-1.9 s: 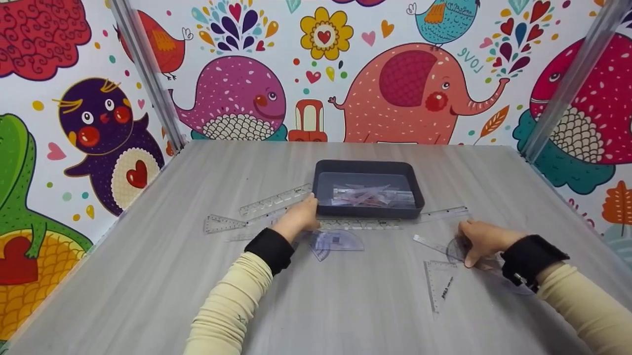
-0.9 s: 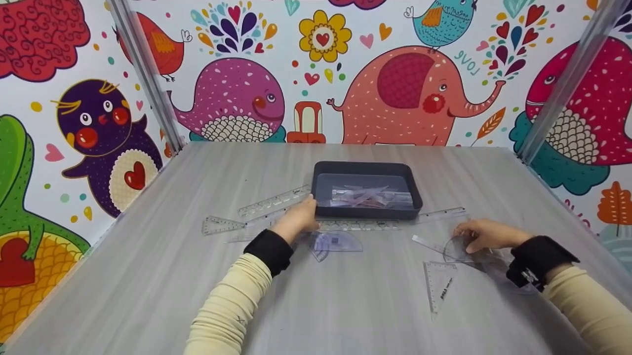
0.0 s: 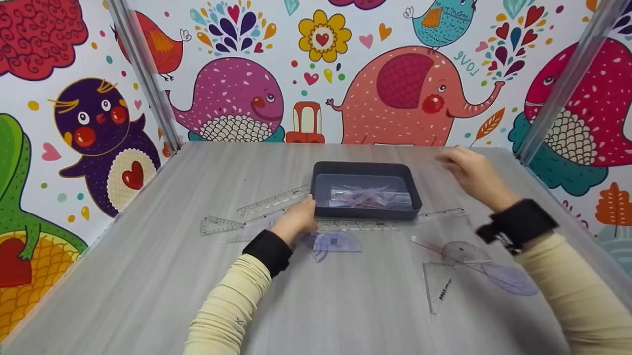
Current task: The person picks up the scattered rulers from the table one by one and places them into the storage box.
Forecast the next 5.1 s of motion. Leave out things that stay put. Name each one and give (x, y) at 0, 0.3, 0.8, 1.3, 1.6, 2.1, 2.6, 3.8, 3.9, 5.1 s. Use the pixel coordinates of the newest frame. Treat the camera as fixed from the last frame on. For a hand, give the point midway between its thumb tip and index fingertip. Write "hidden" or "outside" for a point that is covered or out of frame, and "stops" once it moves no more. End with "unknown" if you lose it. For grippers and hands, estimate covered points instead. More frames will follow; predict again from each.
pink-tinted straight ruler: (434, 160) (365, 187) (359, 194) stops
gray transparent protractor: (464, 252) (464, 252) (464, 252) (464, 252) (460, 253) (461, 254) (463, 250) (377, 196) stops
right hand: (437, 173) (379, 192) (371, 211) (437, 218) (459, 254) (463, 259) (468, 250) (381, 209) stops

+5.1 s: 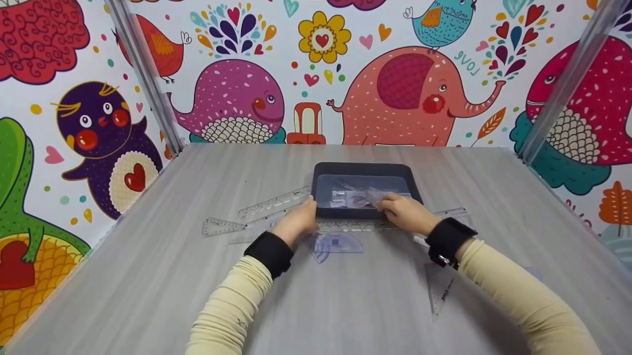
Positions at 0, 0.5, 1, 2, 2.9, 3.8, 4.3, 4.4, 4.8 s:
blue-tinted straight ruler: (264, 220) (264, 220) (264, 220) (262, 218) (323, 167) (350, 195) (350, 195) (350, 195) hidden
left hand: (315, 218) (315, 218) (309, 212) (243, 228) (299, 177) (317, 186) (298, 210) (297, 212) (288, 215)
right hand: (382, 214) (393, 214) (403, 198) (410, 197) stops

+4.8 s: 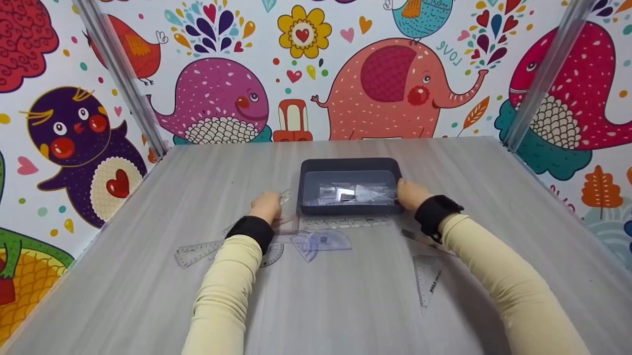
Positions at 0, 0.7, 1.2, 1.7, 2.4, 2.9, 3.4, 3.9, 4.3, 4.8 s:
clear stencil ruler: (263, 208) (275, 205) (274, 206) (314, 201) (358, 195) (354, 199) stops
clear set square with black markings: (195, 254) (195, 254) (195, 254) (195, 254) (195, 254) (195, 254) (201, 247) (206, 242) (208, 239) (213, 237)

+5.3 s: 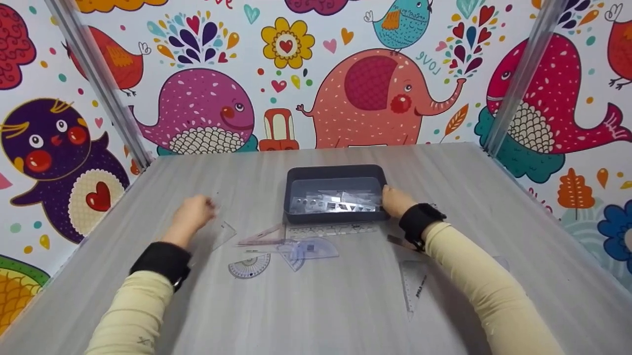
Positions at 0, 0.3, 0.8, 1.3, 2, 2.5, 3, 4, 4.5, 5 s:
clear set square with black markings: (264, 203) (305, 174) (353, 203) (347, 202) (347, 202) hidden hidden hidden hidden hidden
plain clear set square: (223, 236) (223, 236) (223, 236) (223, 236) (224, 233) (223, 233) (230, 229) (233, 230) (236, 227) (238, 228)

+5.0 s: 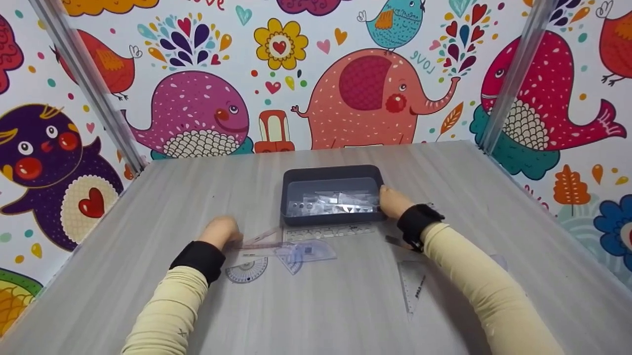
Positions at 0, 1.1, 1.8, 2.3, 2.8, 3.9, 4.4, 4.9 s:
plain clear set square: (234, 232) hidden (345, 199) (337, 199) stops
pink transparent set square: (266, 240) (266, 240) (266, 240) (266, 240) (266, 240) (268, 238) (263, 235) (301, 174)

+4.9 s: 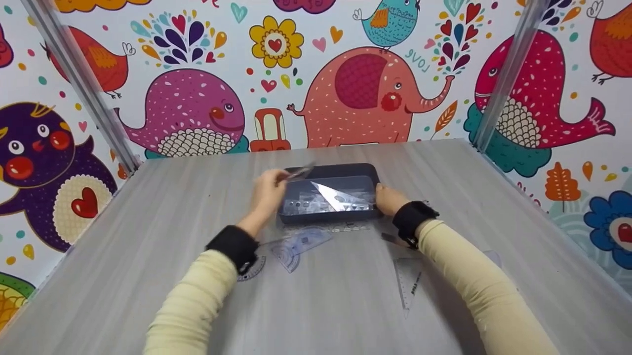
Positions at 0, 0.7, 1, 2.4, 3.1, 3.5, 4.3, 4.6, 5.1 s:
pink transparent set square: (297, 173) (337, 198) (330, 198) (330, 198) (330, 198) hidden hidden hidden hidden
clear protractor with black markings: (251, 268) (251, 268) (251, 268) (247, 266) (245, 219) (312, 192) (327, 202) stops
left hand: (287, 184) (331, 206) (288, 216) (240, 274) (244, 217) (304, 196) (321, 212) (296, 226) (279, 262)

